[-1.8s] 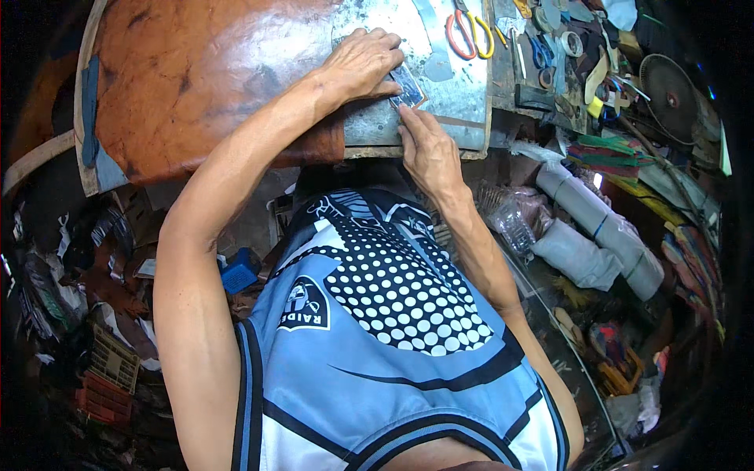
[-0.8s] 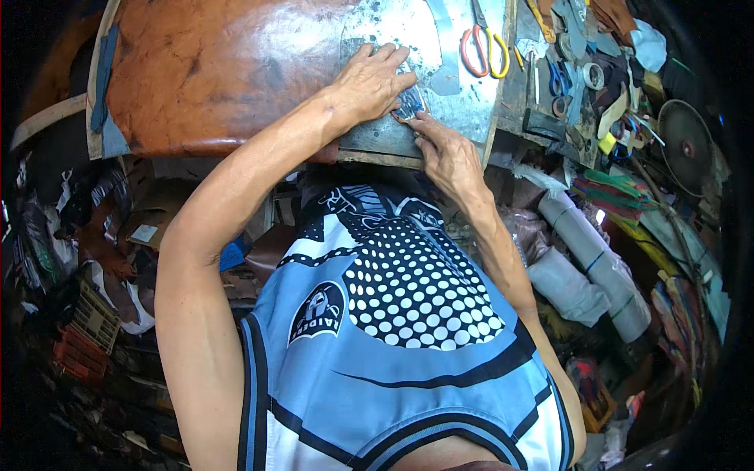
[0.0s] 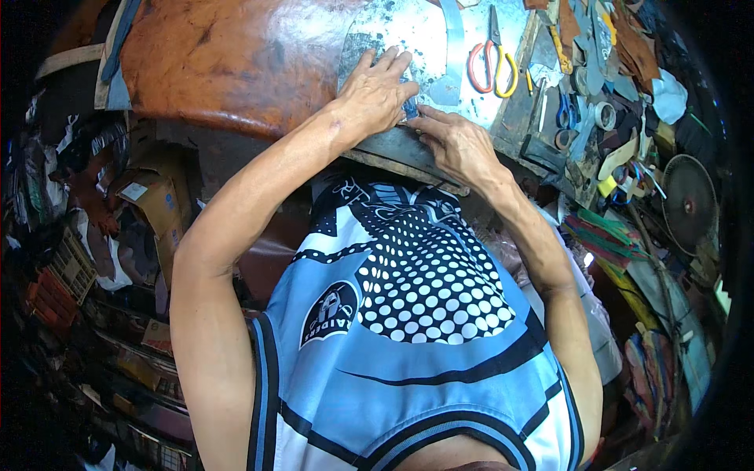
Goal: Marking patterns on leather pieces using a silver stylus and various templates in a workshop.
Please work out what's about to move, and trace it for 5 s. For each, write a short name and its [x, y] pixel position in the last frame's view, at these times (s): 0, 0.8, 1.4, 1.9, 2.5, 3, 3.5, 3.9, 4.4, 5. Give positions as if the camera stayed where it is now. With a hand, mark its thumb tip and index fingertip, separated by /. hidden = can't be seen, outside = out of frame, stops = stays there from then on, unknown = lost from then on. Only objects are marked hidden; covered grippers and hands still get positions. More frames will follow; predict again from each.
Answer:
metal stylus knife with brass collar: [415, 128] [423, 117] [428, 106] [435, 119] [432, 131] [461, 124] [472, 86] [507, 98] [479, 113] [454, 100]
short template, dark blue on one side and cream with writing on the other: [410, 104] [399, 89] [395, 84] [414, 92] [413, 97] [412, 88] [439, 83] [474, 76] [446, 86] [430, 79]
short brown leather piece: hidden hidden hidden hidden hidden [422, 120] [437, 112] [458, 99] [441, 95] [433, 65]
left hand: [398, 110]/[409, 87] [387, 106]/[401, 100] [401, 114]/[399, 100] [409, 110]/[402, 100] [412, 108]/[403, 97] [404, 118]/[400, 98] [420, 124]/[421, 113] [445, 83]/[457, 90] [428, 82]/[440, 84] [420, 86]/[424, 79]
right hand: [429, 138]/[415, 122] [445, 121]/[422, 113] [448, 108]/[428, 101] [432, 126]/[436, 106] [427, 134]/[432, 117] [451, 126]/[462, 111] [450, 84]/[455, 87] [490, 83]/[489, 83] [462, 95]/[458, 92] [437, 86]/[438, 89]

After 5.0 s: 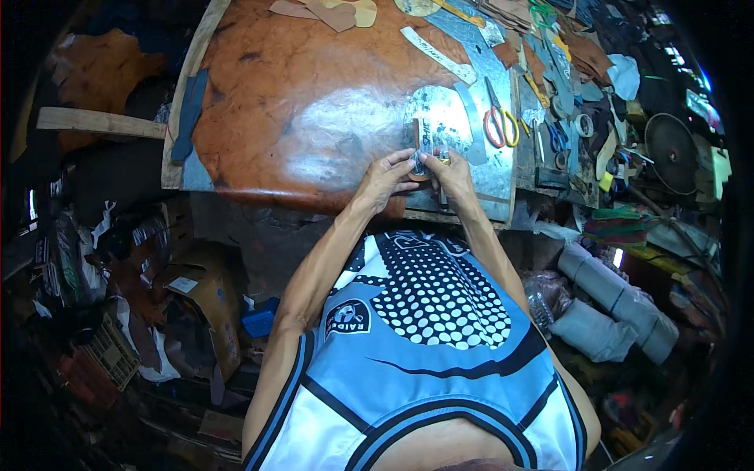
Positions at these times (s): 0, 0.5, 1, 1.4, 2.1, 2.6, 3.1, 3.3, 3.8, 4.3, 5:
metal stylus knife with brass collar: [443, 165] [451, 172] [482, 195] [475, 199] [530, 221] [564, 237] [487, 184] [474, 182] [466, 203] stops
short template, dark blue on one side and cream with writing on the other: [419, 153] [421, 158] [462, 168] [467, 178] [483, 197] [560, 204] [454, 167] [443, 171] [437, 175] stops
short brown leather piece: [417, 141] [415, 140] [194, 115] stops
short brown leather piece: [333, 14] [333, 14] [333, 14] [333, 14] [403, 78] [504, 253] [458, 164] [462, 166] [457, 186] stops
left hand: [412, 162]/[415, 154] [405, 177]/[411, 153] [201, 110]/[196, 103] [340, 30]/[317, 32] [397, 84]/[390, 89] [489, 250]/[477, 251] [435, 185]/[419, 188] [434, 181]/[428, 156] [430, 195]/[427, 158] stops
right hand: [426, 157]/[429, 159] [431, 159]/[433, 164] [474, 179]/[475, 184] [472, 201]/[479, 191] [479, 218]/[495, 210] [557, 218]/[558, 211] [472, 185]/[467, 178] [462, 185]/[456, 179] [457, 200]/[459, 185] stops

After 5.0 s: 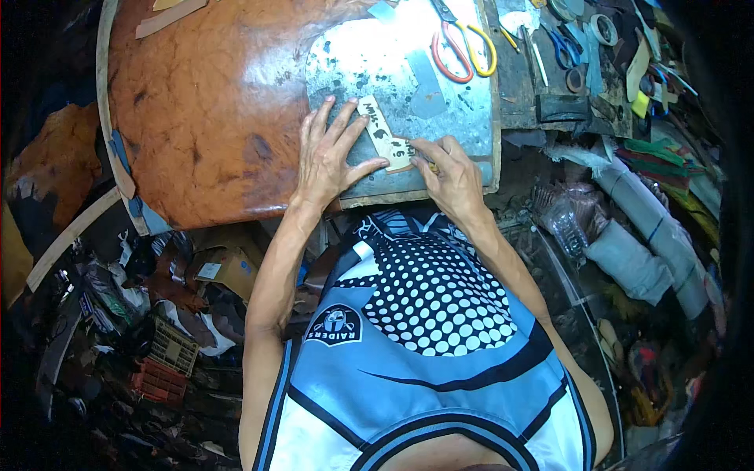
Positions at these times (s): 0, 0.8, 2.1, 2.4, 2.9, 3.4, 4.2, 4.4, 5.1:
metal stylus knife with brass collar: [431, 167] [431, 162] [413, 163] [423, 156] [424, 153] [423, 146] [406, 121] stops
short template, dark blue on one side and cream with writing on the other: [383, 135] [384, 135] [389, 129] [391, 131] [397, 136] [397, 135] [397, 130] stops
left hand: [382, 163]/[365, 120] [383, 161]/[364, 119] [386, 146]/[376, 112] [385, 147]/[375, 112] [396, 143]/[374, 115] [398, 145]/[378, 117] [399, 145]/[383, 121] [404, 148]/[385, 122] [407, 145]/[385, 120]
right hand: [417, 163]/[416, 143] [418, 157]/[418, 139] [422, 166]/[409, 156] [433, 161]/[419, 153] [439, 154]/[421, 149] [444, 142]/[424, 143] [437, 119]/[419, 130] [437, 120]/[420, 129] [433, 110]/[420, 120]

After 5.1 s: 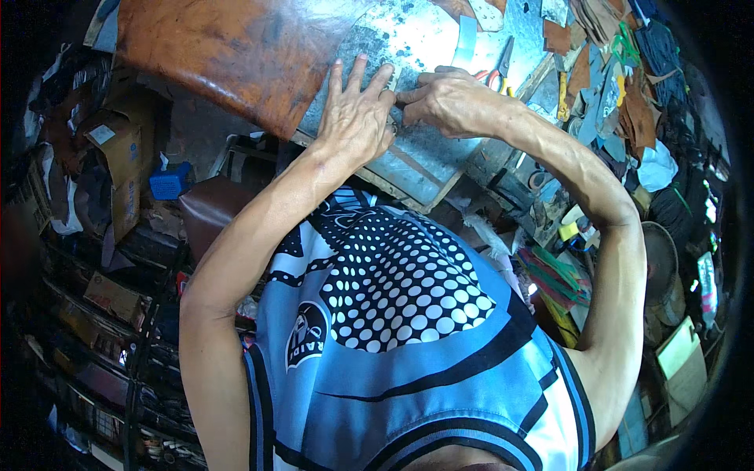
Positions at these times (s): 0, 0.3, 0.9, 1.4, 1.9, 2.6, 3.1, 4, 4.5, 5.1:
metal stylus knife with brass collar: [402, 105] [401, 104] [405, 99] [437, 135] [459, 145] [430, 94] [441, 137] [425, 126] [501, 64] [455, 93]
short template, dark blue on one side and cream with writing on the other: [392, 108] [392, 108] [401, 109] [417, 111] [437, 100] [421, 51] [434, 84] [410, 73] outside outside
short brown leather piece: hidden hidden hidden hidden [422, 98] [390, 23] outside hidden hidden hidden
long curved gray-blue template: [465, 42] [465, 42] [465, 42] [465, 42] [465, 42] [465, 42] [465, 42] [465, 42] [509, 56] [483, 55]
left hand: [385, 127]/[385, 95] [386, 127]/[383, 97] [390, 125]/[386, 97] [420, 86]/[439, 70] [434, 77]/[444, 78] [379, 31]/[385, 41] outside outside outside outside
right hand: [429, 118]/[413, 116] [428, 116]/[412, 115] [435, 108]/[422, 108] [419, 131]/[440, 120] [438, 124]/[444, 124] [416, 66]/[427, 69] [435, 109]/[440, 112] [416, 105]/[416, 110] [483, 62]/[490, 73] [447, 95]/[465, 91]

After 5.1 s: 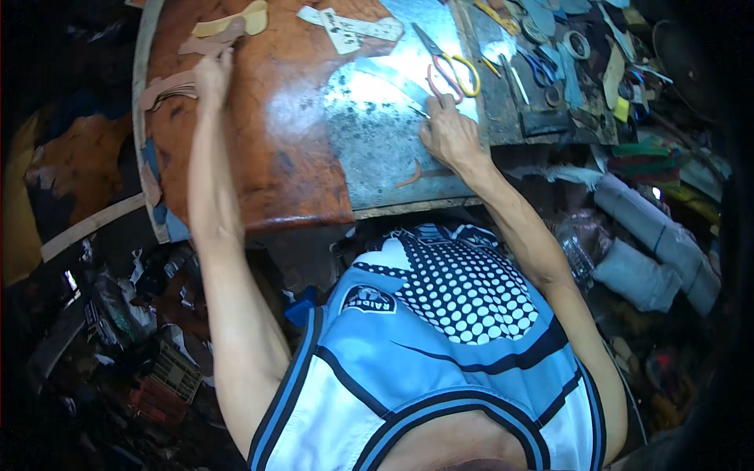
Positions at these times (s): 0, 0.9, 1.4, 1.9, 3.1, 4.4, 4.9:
metal stylus knife with brass collar: [425, 118] [509, 161] [512, 219] [428, 178] [450, 169] [450, 176] [451, 166]
long curved brown leather piece: [216, 41] [404, 190] [375, 120] [387, 131] [398, 150] [395, 155] [402, 168]
long curved gray-blue template: [399, 82] [469, 127] [502, 146] [403, 128] [395, 142] [389, 140] [394, 147]
left hand: [220, 55]/[216, 55] [392, 174]/[401, 165] [407, 158]/[407, 150] [373, 152]/[366, 134] [378, 147]/[362, 105] unknown
right hand: [421, 125]/[430, 108] [489, 163]/[500, 156] [515, 191]/[521, 187] [423, 185]/[427, 159] [440, 171]/[436, 154] [440, 177]/[436, 159] [442, 173]/[441, 151]

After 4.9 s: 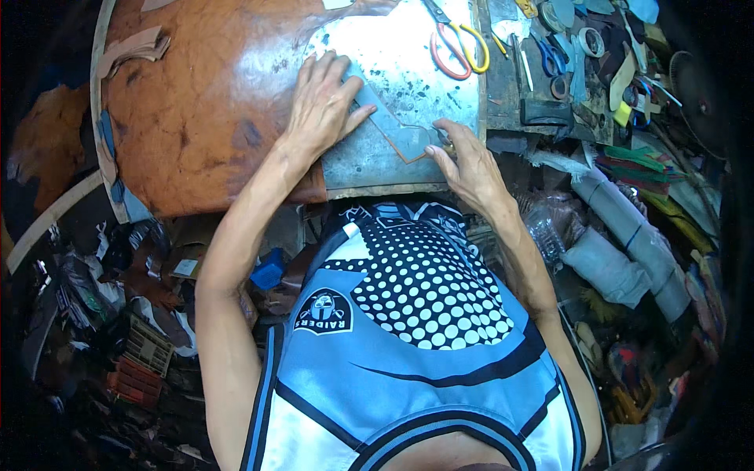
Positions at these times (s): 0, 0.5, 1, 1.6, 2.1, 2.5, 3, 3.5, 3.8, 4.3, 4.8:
metal stylus knife with brass collar: [447, 144] [386, 121] [391, 127] [401, 147] [414, 156] [434, 178] [441, 137] [442, 137] [438, 137] [437, 143] [436, 143]
long curved brown leather piece: [392, 142] hidden hidden [396, 136] [405, 143] [406, 149] [421, 152] stops
long curved gray-blue template: [384, 117] [389, 103] [390, 106] [396, 118] [400, 122] [395, 123] [372, 102] stops
left hand: [369, 107]/[356, 80] [378, 94]/[373, 72] [379, 100]/[372, 72] [383, 119]/[369, 81] [392, 132]/[374, 81] [389, 131]/[372, 82] [398, 152]/[421, 139] [402, 149]/[422, 137] [396, 147]/[422, 133] stops
right hand: [436, 151]/[437, 125] [399, 139]/[392, 119] [404, 142]/[400, 125] [413, 158]/[407, 140] [427, 171]/[422, 155] [439, 183]/[436, 166] [443, 145]/[442, 132] [447, 144]/[443, 132] [447, 147]/[444, 135] [439, 151]/[441, 137] [440, 150]/[441, 136]

